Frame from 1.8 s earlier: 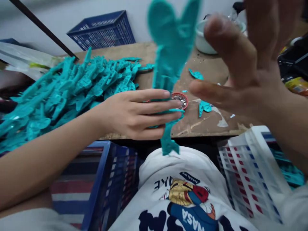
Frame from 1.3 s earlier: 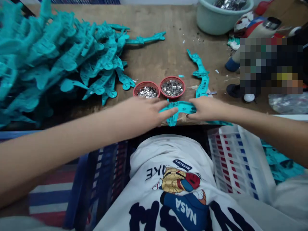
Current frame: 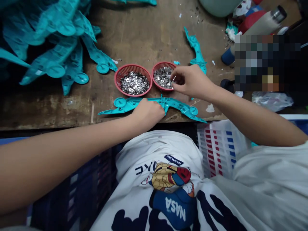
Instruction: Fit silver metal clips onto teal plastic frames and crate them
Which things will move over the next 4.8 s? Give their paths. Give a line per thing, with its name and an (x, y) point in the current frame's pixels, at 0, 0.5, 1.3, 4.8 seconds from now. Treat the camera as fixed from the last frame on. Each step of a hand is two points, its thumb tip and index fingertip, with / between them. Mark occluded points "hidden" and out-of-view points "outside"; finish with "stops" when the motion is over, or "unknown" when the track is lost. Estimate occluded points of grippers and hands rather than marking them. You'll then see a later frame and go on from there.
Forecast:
teal plastic frame: (164, 105) (161, 104) (161, 104) (151, 105)
left hand: (152, 111)/(155, 115) (151, 86)/(152, 84) (146, 81)/(145, 78) (157, 106)/(160, 102)
right hand: (172, 86)/(168, 82) (176, 99)/(182, 102) (180, 105)/(180, 104) unknown

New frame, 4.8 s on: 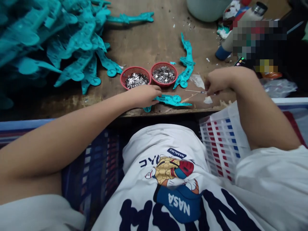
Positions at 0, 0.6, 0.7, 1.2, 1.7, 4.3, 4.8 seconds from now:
teal plastic frame: (152, 101) (157, 100) (156, 100) (155, 100) (159, 101) (203, 48) (204, 48)
teal plastic frame: (188, 62) (188, 62) (188, 62) (188, 62) (188, 62) (201, 49) (206, 49)
thin metal screwdriver: hidden (168, 97) (167, 97) (176, 87) (167, 87) (181, 94) (181, 94)

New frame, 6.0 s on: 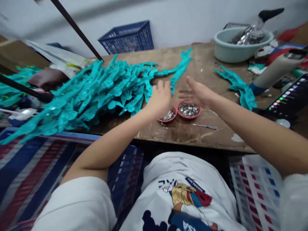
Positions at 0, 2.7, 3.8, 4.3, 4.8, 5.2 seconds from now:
teal plastic frame: (175, 77) (186, 127) (183, 130) (178, 131) stops
left hand: (167, 96)/(168, 85) (178, 138)/(184, 128) (182, 140)/(187, 131) (164, 114)/(163, 115) (172, 112)/(175, 110) (189, 114)/(185, 112)

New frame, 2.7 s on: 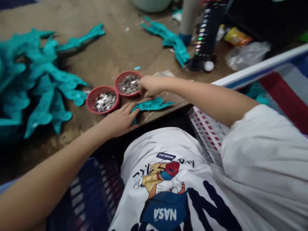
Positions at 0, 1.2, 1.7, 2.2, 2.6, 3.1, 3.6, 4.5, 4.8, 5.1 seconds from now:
teal plastic frame: (137, 108) (135, 113) (129, 117) (129, 117) (129, 117) (129, 117) (136, 114) stops
thin metal screwdriver: (157, 83) (157, 83) (157, 83) (157, 83) (157, 83) (157, 83) (157, 83) (149, 82) (144, 105) (145, 105)
left hand: (135, 124)/(138, 110) (140, 124)/(143, 112) (109, 107)/(109, 108) (113, 99)/(118, 96) (127, 93)/(121, 93) (135, 102)/(131, 96) (138, 116)/(144, 115) (137, 114)/(145, 111) (136, 114)/(138, 105) (137, 114)/(144, 106)

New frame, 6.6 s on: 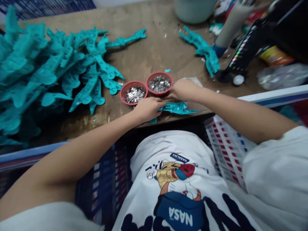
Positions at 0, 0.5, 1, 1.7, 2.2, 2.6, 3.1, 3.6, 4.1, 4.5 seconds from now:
teal plastic frame: (159, 108) (197, 24) (205, 41) (210, 46) stops
teal plastic frame: hidden hidden hidden hidden outside outside outside (160, 113) (154, 112) (149, 113)
thin metal screwdriver: (167, 97) (172, 91) (172, 91) (172, 91) (172, 91) (172, 91) (172, 91) (172, 91) hidden hidden
left hand: (158, 109)/(164, 106) (153, 87)/(158, 86) (155, 91)/(158, 94) (135, 95)/(139, 94) (33, 49)/(0, 37) (23, 71)/outside outside (135, 128)/(136, 129) (149, 115)/(153, 116) (133, 96)/(135, 96)
right hand: (168, 97)/(169, 95) (200, 50)/(210, 34) (201, 63)/(218, 47) (181, 68)/(178, 59) (164, 90)/(162, 93) (162, 85)/(163, 88) (161, 60)/(155, 65) (162, 69)/(159, 66) (163, 94)/(171, 94) (161, 104)/(167, 103)

